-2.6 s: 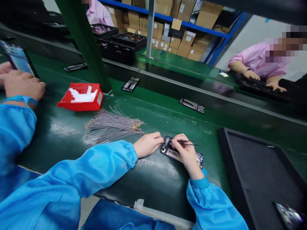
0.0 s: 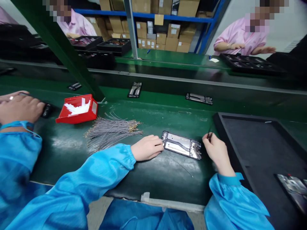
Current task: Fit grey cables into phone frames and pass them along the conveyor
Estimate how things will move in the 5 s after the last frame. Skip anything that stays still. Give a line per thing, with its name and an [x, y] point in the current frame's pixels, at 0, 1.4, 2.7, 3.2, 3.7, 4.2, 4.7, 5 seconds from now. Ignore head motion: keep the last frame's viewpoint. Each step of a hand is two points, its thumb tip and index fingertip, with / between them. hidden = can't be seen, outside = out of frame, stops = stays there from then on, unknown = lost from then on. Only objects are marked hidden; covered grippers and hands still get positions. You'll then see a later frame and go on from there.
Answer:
black tweezers: [210, 135] [190, 146] [189, 152] [184, 143] [178, 144] stops
black and silver phone frame: [181, 145] [160, 141] [159, 141] [160, 142] [159, 141] stops
thin grey cable: [179, 164] [166, 150] [167, 151] hidden hidden hidden hidden hidden
left hand: [161, 150]/[161, 151] [166, 151]/[164, 152] [166, 152]/[164, 152] [167, 149]/[166, 149] [167, 146]/[167, 145] [168, 145]/[170, 144] [165, 154]/[171, 154] [165, 154]/[170, 155]
right hand: [205, 136]/[205, 139] [180, 150]/[180, 151] [180, 153]/[179, 156] [180, 145]/[175, 141] [175, 149]/[171, 142] stops

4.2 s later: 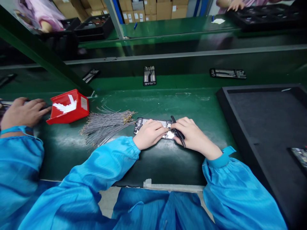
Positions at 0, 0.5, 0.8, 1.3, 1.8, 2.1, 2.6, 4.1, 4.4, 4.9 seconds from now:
black tweezers: [178, 132] [177, 131] [178, 131] [177, 131] [177, 130] [178, 130] [175, 128] [170, 126] [168, 126] [167, 124]
left hand: [166, 132]/[168, 130] [164, 141]/[171, 140] [164, 141]/[170, 141] [165, 143]/[171, 141] [165, 141]/[170, 141] [160, 137]/[166, 139] [160, 137]/[166, 139] [158, 134]/[161, 135] [158, 133]/[160, 136] [157, 139]/[159, 141]
right hand: [176, 136]/[170, 129] [174, 137]/[170, 130] [174, 137]/[171, 129] [174, 136]/[170, 129] [174, 136]/[170, 129] [173, 137]/[171, 129] [172, 136]/[169, 128] [165, 135]/[165, 127] [165, 134]/[164, 127] [165, 133]/[163, 125]

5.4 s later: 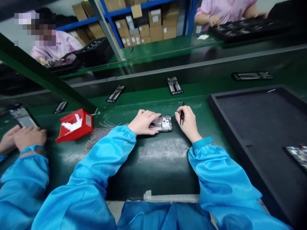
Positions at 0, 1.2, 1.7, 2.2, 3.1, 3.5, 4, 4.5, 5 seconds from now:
black tweezers: [182, 115] [176, 118] [160, 131] [159, 132] [164, 131] stops
black and silver phone frame: [156, 123] [151, 88] stops
black and silver phone frame: [175, 85] [169, 120] [166, 132] [171, 138] stops
left hand: [157, 132]/[161, 115] [166, 141]/[168, 137] [133, 132]/[134, 131] [150, 136]/[154, 136] [151, 140]/[150, 142] stops
right hand: [177, 114]/[176, 113] [173, 118]/[170, 116] [157, 140]/[154, 128] [154, 133]/[150, 131] [155, 135]/[156, 135] stops

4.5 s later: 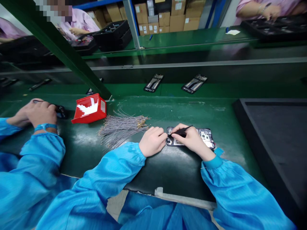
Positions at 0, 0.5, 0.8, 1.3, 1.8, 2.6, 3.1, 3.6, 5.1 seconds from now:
black tweezers: [181, 131] [180, 131] [180, 132] [179, 139] [219, 134] [211, 146] [210, 147] [210, 147] [195, 142]
black and silver phone frame: [190, 138] [190, 138] [190, 138] [190, 138] [183, 137] [175, 136] [175, 136] hidden [173, 135]
thin grey cable: [168, 137] [168, 136] [168, 137] [167, 138] [186, 148] [181, 147] [181, 148] [182, 148] hidden
left hand: [166, 138]/[163, 139] [166, 138]/[163, 140] [166, 138]/[163, 140] [166, 138]/[162, 139] [172, 151]/[168, 150] [177, 147]/[175, 147] [176, 147]/[175, 148] unknown
right hand: [172, 134]/[172, 134] [172, 135]/[171, 135] [172, 135]/[172, 135] [173, 139]/[171, 140] [209, 137]/[209, 136] [200, 148]/[199, 148] [199, 149]/[197, 148] [198, 149]/[197, 149] [191, 148]/[186, 139]

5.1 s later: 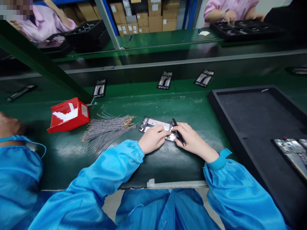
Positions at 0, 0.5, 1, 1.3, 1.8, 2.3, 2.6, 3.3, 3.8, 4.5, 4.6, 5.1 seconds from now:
black tweezers: [179, 132] [178, 130] [178, 129] [177, 128] [175, 127] [174, 126] [173, 125] [171, 126] [169, 126] [182, 111] [182, 111] [187, 108]
black and silver phone frame: [159, 129] [158, 129] [158, 127] [157, 127] [157, 126] [156, 126] [155, 127] [153, 126] [153, 126] [165, 85] [166, 76] [169, 78]
black and silver phone frame: [165, 80] [165, 80] [165, 80] [165, 80] [165, 80] [165, 80] [165, 80] [165, 80] [165, 80] [165, 80] [165, 80] [203, 69]
left hand: [165, 136]/[171, 135] [165, 144]/[172, 142] [162, 138]/[169, 141] [162, 139]/[168, 141] [161, 139]/[167, 141] [161, 137]/[166, 140] [161, 138]/[165, 141] [161, 135]/[163, 137] [159, 139]/[161, 142] [166, 95]/[162, 86] [171, 84]/[164, 79] [202, 89]/[199, 88]
right hand: [177, 138]/[171, 131] [176, 138]/[172, 131] [175, 139]/[172, 129] [174, 139]/[171, 129] [174, 139]/[170, 128] [170, 137]/[169, 127] [169, 138]/[169, 126] [167, 137]/[168, 128] [168, 137]/[167, 127] [178, 111]/[178, 108] [178, 112]/[178, 108] [186, 110]/[185, 104]

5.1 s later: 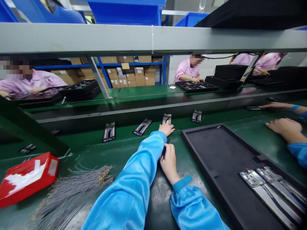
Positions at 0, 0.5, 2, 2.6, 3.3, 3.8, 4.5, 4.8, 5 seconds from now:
black tweezers: [165, 150] [148, 164] [140, 171] [141, 173] [141, 174] [136, 185] [177, 170] [174, 181] [172, 186]
black and silver phone frame: [167, 121] [151, 167] [148, 180] [148, 180] [148, 180] [148, 180] [147, 179] [139, 181] [139, 180]
thin grey cable: hidden hidden hidden [129, 184] [129, 183] [129, 185] [151, 191] [148, 194] [151, 194]
left hand: [176, 130]/[174, 128] [139, 194]/[143, 191] [120, 180]/[120, 180] [128, 185]/[129, 186] [128, 185]/[129, 186] [129, 186]/[129, 187] [133, 199]/[132, 202] [142, 199]/[140, 201] [148, 196]/[146, 197]
right hand: [164, 152]/[162, 146] [145, 171]/[141, 164] [136, 175]/[133, 174] [137, 178]/[135, 177] [137, 179]/[134, 179] [134, 187]/[129, 188] [173, 175]/[173, 176] [166, 185]/[166, 183] [165, 189]/[163, 188]

